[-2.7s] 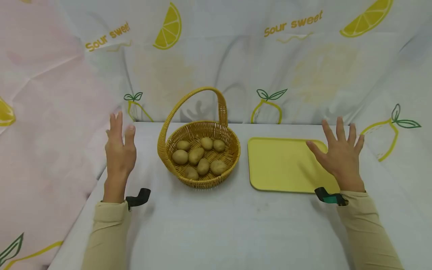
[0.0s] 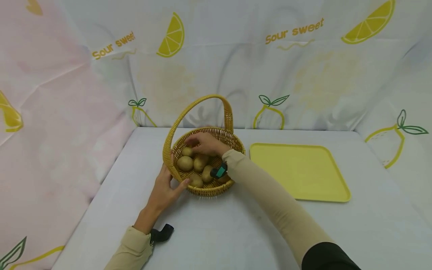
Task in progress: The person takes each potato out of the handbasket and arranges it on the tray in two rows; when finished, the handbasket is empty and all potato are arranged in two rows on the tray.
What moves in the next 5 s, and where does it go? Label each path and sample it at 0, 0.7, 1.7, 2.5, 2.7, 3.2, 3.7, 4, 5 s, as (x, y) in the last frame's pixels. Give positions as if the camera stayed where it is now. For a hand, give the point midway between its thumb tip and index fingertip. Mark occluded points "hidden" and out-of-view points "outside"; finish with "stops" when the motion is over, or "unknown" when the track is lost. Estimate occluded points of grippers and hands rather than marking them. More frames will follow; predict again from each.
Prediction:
small brown potato: (188, 151) (189, 151) (205, 143) (228, 141) (234, 143) (247, 145) (257, 145) (258, 146) (259, 152)
right hand: (183, 147) (183, 151) (198, 144) (222, 142) (227, 143) (240, 145) (251, 144) (253, 146) (255, 151)

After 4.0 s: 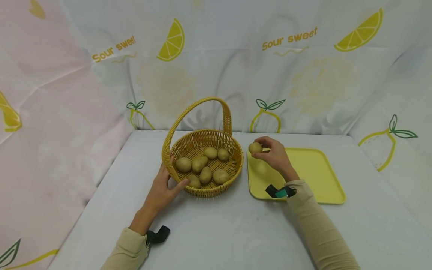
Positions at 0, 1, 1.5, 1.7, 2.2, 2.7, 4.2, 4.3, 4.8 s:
small brown potato: (211, 153) (211, 153) (211, 153) (211, 153) (211, 153) (211, 153) (209, 151) (209, 150) (207, 144)
right hand: (250, 148) (252, 153) (253, 145) (247, 140) (220, 134) (206, 138) (204, 151) (203, 150) (201, 144)

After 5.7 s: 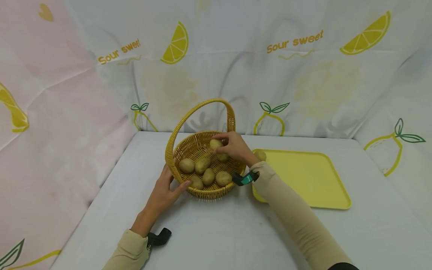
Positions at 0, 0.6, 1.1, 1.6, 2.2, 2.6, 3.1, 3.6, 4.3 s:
small brown potato: (216, 145) (219, 146) (222, 146) (227, 143) (239, 143) (251, 146) (263, 148) (274, 147) (276, 156)
right hand: (209, 145) (211, 146) (214, 146) (221, 143) (232, 143) (244, 145) (257, 147) (269, 146) (272, 154)

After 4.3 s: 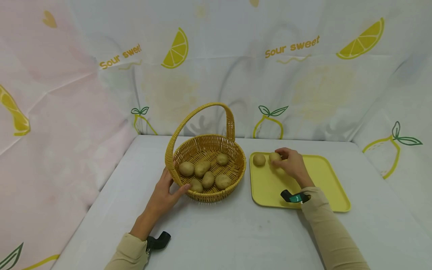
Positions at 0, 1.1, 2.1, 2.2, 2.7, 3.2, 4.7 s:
small brown potato: (222, 159) (222, 159) (222, 159) (222, 159) (217, 160) (215, 159) (227, 151)
right hand: (271, 157) (265, 148) (214, 148) (213, 150) (211, 159) (208, 159) (220, 152)

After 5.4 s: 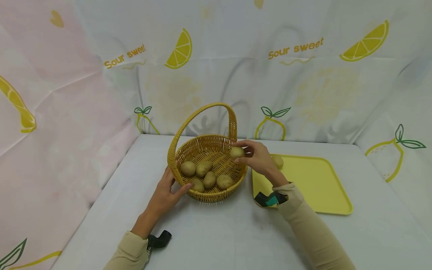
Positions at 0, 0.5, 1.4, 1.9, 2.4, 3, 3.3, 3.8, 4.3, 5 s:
small brown potato: (237, 153) (251, 156) (273, 156) (284, 156) (292, 158) (293, 161) stops
right hand: (231, 154) (244, 156) (267, 156) (277, 155) (287, 156) (289, 160) (288, 162) (287, 162) (288, 162) (283, 151)

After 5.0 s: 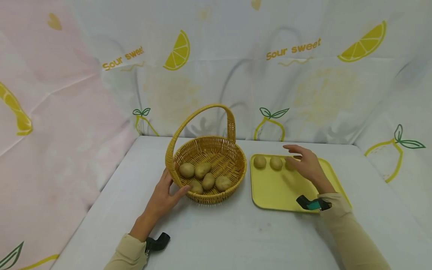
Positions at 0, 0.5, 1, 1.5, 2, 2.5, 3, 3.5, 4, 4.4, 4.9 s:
oblong brown potato: (203, 170) (203, 170) (203, 170) (203, 170) (201, 170) (209, 165) (208, 164) (209, 157) (214, 155) (218, 154) (224, 156)
right hand: (282, 152) (239, 144) (213, 149) (199, 161) (195, 171) (199, 167) (201, 165) (202, 158) (208, 155) (211, 155) (217, 157)

